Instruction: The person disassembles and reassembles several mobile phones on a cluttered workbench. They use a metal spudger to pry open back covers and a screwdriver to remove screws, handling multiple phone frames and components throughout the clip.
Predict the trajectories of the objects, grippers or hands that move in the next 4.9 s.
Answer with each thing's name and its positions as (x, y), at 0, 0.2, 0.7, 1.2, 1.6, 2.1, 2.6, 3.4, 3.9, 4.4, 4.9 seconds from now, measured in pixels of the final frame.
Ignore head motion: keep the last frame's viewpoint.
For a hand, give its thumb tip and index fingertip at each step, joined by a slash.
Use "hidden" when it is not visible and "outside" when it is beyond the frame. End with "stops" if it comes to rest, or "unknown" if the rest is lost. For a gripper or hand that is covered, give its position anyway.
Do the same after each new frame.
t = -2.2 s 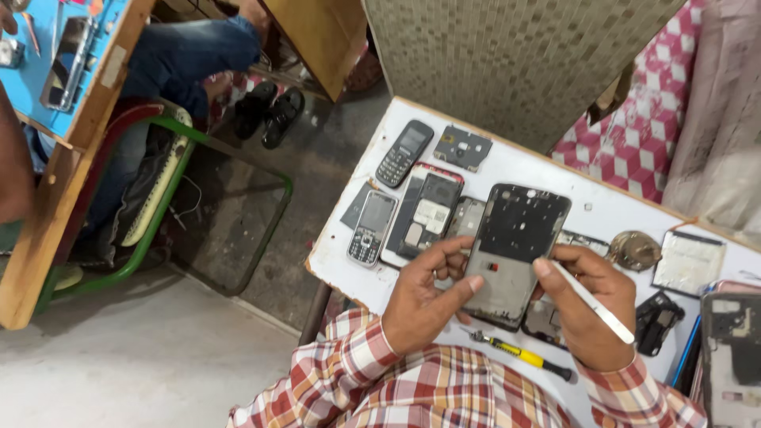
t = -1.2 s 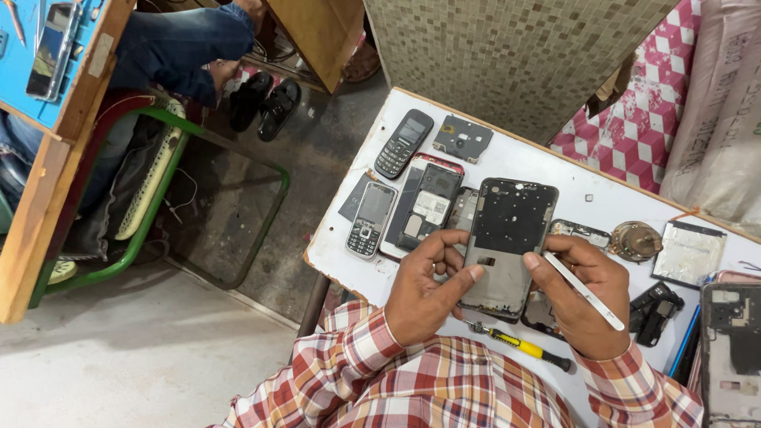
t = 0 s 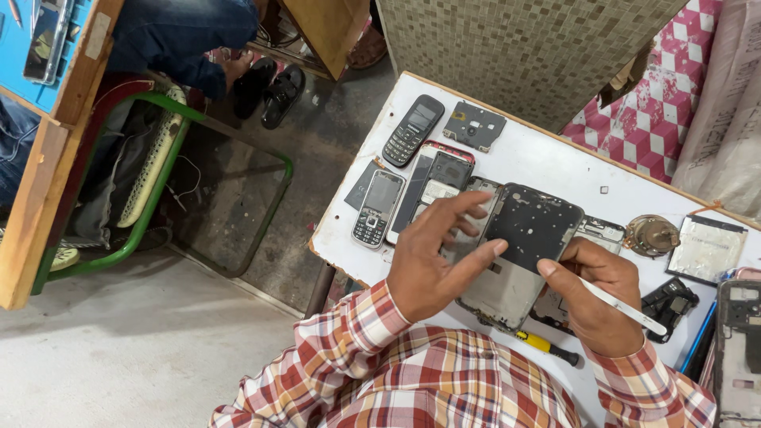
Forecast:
grey and black phone midframe: (520, 256) (519, 254) (519, 257) (523, 258) (526, 261) (519, 261) (532, 253) (551, 234) (520, 201) (523, 202) (518, 206)
metal tweezers: (621, 306) (608, 305) (606, 309) (629, 303) (637, 302) (635, 302) (642, 298) (652, 295) (622, 289) (623, 288) (616, 293)
left hand: (496, 251)/(484, 196) (507, 247)/(505, 222) (511, 254)/(499, 228) (497, 254)/(486, 192) (489, 248)/(494, 207) (482, 239)/(493, 207) (482, 241)/(496, 211) (494, 249)/(505, 217) (472, 233)/(476, 199) (475, 240)/(479, 202) (465, 230)/(483, 211)
right hand: (544, 265)/(539, 260) (540, 269)/(537, 262) (539, 272)/(536, 267) (560, 257)/(546, 262) (568, 251)/(558, 268) (564, 252)/(551, 268) (576, 246)/(561, 253) (592, 236)/(576, 244) (558, 250)/(548, 240) (559, 249)/(549, 238) (548, 256)/(540, 248)

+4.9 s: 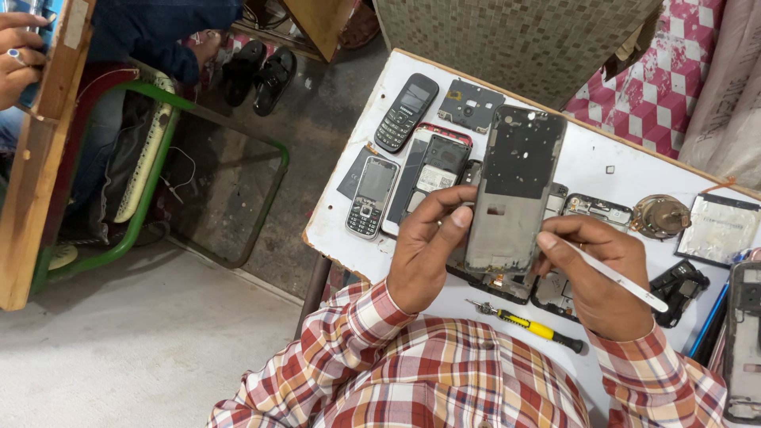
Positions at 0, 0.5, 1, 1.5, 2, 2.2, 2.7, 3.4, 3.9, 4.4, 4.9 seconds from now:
grey and black phone midframe: (515, 189) (514, 197) (507, 198) (517, 207) (517, 200) (515, 195) (497, 188) (537, 232) (530, 245) (537, 244) (539, 243)
metal tweezers: (616, 276) (568, 290) (629, 264) (635, 268) (590, 290) (590, 282) (531, 305) (514, 321) (615, 256) (637, 254) (651, 256)
left hand: (461, 215)/(480, 195) (471, 216)/(493, 203) (449, 199)/(493, 195) (465, 218)/(496, 208) (468, 213)/(495, 205) (457, 211)/(486, 203) (434, 195)/(481, 183) (471, 219)/(510, 237) (477, 232)/(528, 230) (487, 237)/(528, 229) (510, 268)/(532, 225)
right hand: (547, 240)/(539, 232) (514, 253)/(516, 241) (603, 232)/(594, 208) (591, 227)/(589, 231) (529, 269)/(525, 264) (532, 254)/(531, 253) (494, 290)/(497, 284) (480, 306)/(482, 305) (564, 228)/(575, 233) (605, 220)/(619, 219) (614, 218)/(619, 221)

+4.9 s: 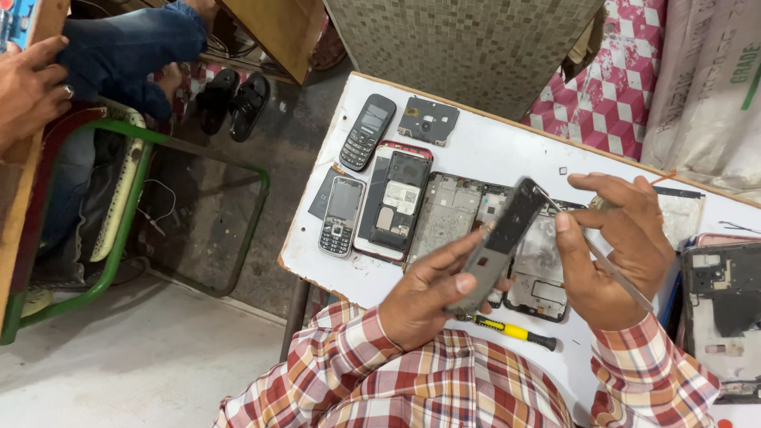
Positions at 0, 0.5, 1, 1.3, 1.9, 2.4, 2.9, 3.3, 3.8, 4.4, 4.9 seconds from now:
grey and black phone midframe: (497, 247) (470, 222) (470, 231) (469, 234) (476, 243) (492, 255) (488, 253) (478, 247) (480, 252) (482, 255) (480, 258)
metal tweezers: (597, 252) (592, 245) (589, 245) (583, 249) (581, 257) (577, 260) (579, 259) (587, 261) stops
left hand: (470, 276)/(491, 229) (421, 229)/(459, 201) (422, 232)/(466, 203) (425, 234)/(473, 210) (429, 228)/(489, 223) (451, 243)/(498, 233) (443, 237)/(495, 235) (431, 232)/(488, 224) (434, 234)/(493, 231) stops
right hand: (560, 219)/(566, 221) (554, 214)/(559, 222) (555, 213)/(558, 225) (551, 218)/(554, 226) (546, 227)/(553, 227) (543, 233)/(551, 231) (548, 231)/(554, 229) (550, 233)/(559, 231) (549, 236)/(557, 231) (551, 237)/(557, 232) (553, 229)/(555, 224)

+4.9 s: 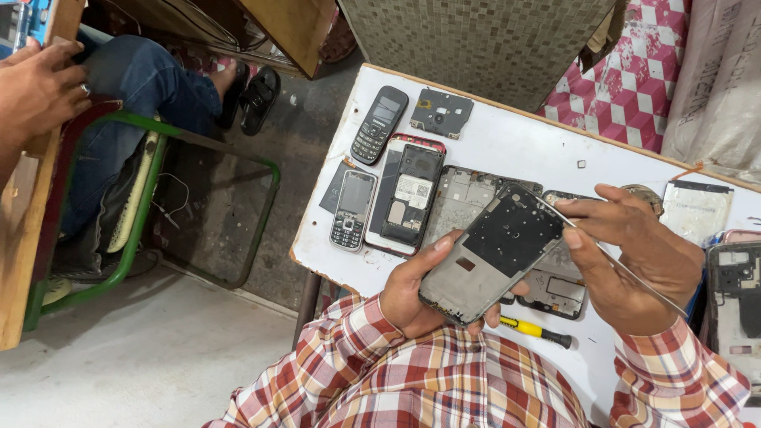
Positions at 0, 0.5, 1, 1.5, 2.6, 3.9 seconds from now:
metal tweezers: (610, 257) (611, 254) (610, 255) (615, 256) (631, 268) (631, 270)
left hand: (445, 233)/(506, 230) (447, 233)/(505, 238) (448, 233)/(504, 238) (446, 237)/(503, 242) (450, 236)/(509, 245) (452, 237)/(511, 248)
right hand: (569, 226)/(571, 221) (575, 226)/(575, 223) (576, 228)/(579, 226) (576, 228)/(577, 226) (585, 237)/(581, 225) (586, 238)/(584, 229)

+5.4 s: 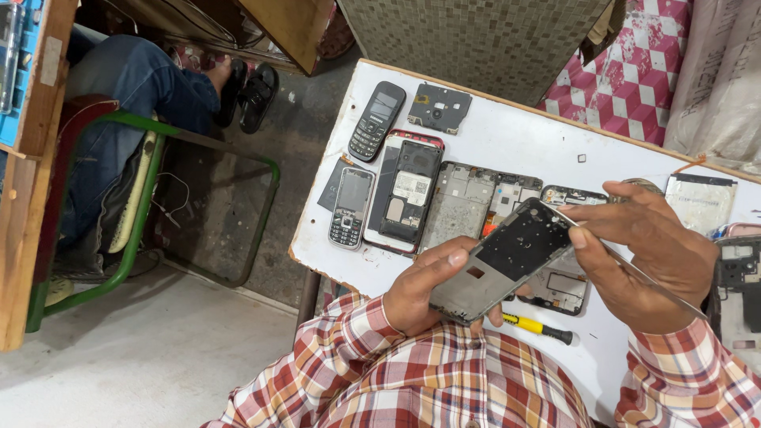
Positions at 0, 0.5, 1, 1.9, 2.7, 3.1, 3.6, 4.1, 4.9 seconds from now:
grey and black phone midframe: (502, 262) (506, 259) (485, 247) (489, 244) (458, 201) (458, 192) (506, 218) (523, 250) (506, 247)
metal tweezers: (628, 263) (641, 268) (657, 266) (625, 272) (554, 297) (531, 304) (525, 332) (542, 311) (647, 256)
left hand: (461, 244)/(501, 263) (462, 249)/(506, 252) (436, 229)/(496, 229) (439, 233)/(499, 232) (405, 209)/(459, 185) (402, 196)/(464, 184) (451, 213)/(507, 203) (468, 234)/(512, 236) (467, 251)/(503, 244)
right hand: (577, 231)/(582, 229) (582, 234)/(582, 229) (595, 231)/(597, 244) (575, 225)/(584, 234) (488, 268)/(493, 271) (476, 289)/(478, 287) (467, 313)/(465, 302) (489, 297)/(491, 287) (586, 210)/(594, 226)

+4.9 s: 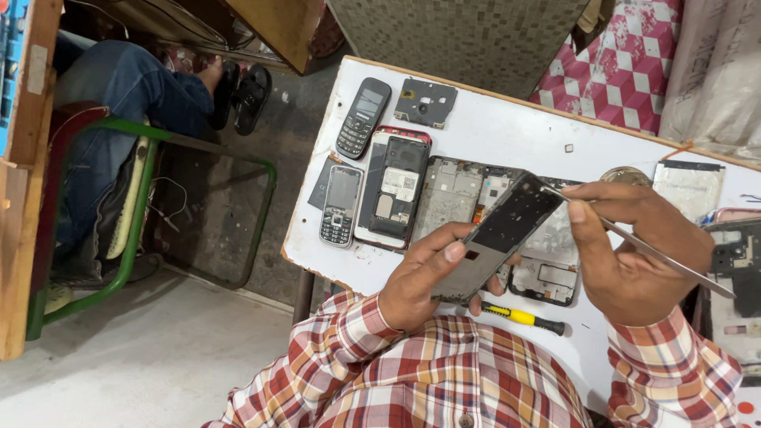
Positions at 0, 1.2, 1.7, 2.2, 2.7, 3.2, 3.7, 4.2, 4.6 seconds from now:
grey and black phone midframe: (498, 239) (501, 248) (521, 242) (496, 235) (492, 239) (499, 250) (503, 255) (495, 244) (487, 231)
metal tweezers: (637, 243) (632, 237) (599, 248) (602, 271) (719, 173) (574, 237) (600, 233) (555, 244) (554, 259)
left hand: (458, 243)/(495, 235) (457, 245)/(503, 229) (488, 276)/(511, 238) (452, 231)/(496, 214) (436, 221)/(501, 222) (463, 251)/(505, 239) (468, 254)/(506, 244) (471, 254)/(503, 227) (461, 240)/(487, 213)
right hand: (575, 199)/(584, 215) (604, 202)/(597, 185) (558, 224)/(575, 210) (561, 255)/(579, 254) (734, 194)/(688, 197) (536, 218)/(547, 202) (576, 204)/(591, 205) (521, 223)/(533, 213) (528, 234)/(544, 231)

